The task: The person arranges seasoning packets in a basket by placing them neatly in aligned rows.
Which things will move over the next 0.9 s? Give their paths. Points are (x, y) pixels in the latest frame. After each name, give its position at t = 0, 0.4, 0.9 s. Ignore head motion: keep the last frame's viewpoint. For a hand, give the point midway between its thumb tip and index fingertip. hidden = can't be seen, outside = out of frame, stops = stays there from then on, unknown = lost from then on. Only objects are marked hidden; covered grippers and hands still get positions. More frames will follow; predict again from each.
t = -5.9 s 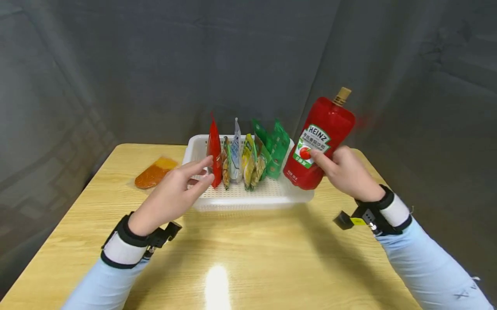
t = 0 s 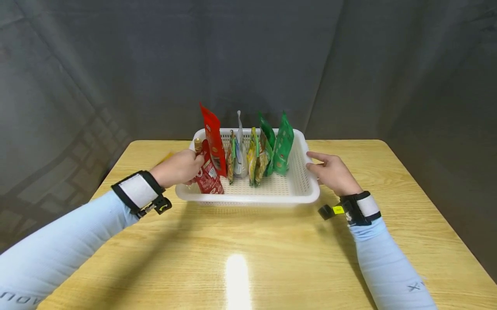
left hand: (200, 165) (212, 164) (176, 150)

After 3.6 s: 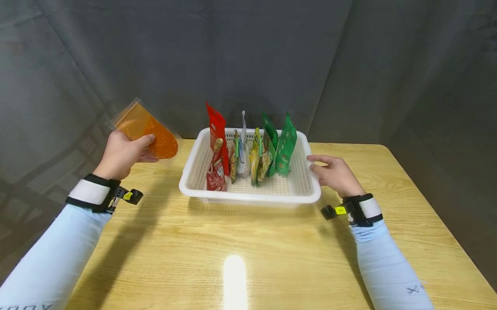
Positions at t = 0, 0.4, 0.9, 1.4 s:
clear packet of orange sauce: (147, 132) (164, 133) (184, 142) (195, 156)
left hand: (153, 133) (165, 128) (186, 140) (196, 153)

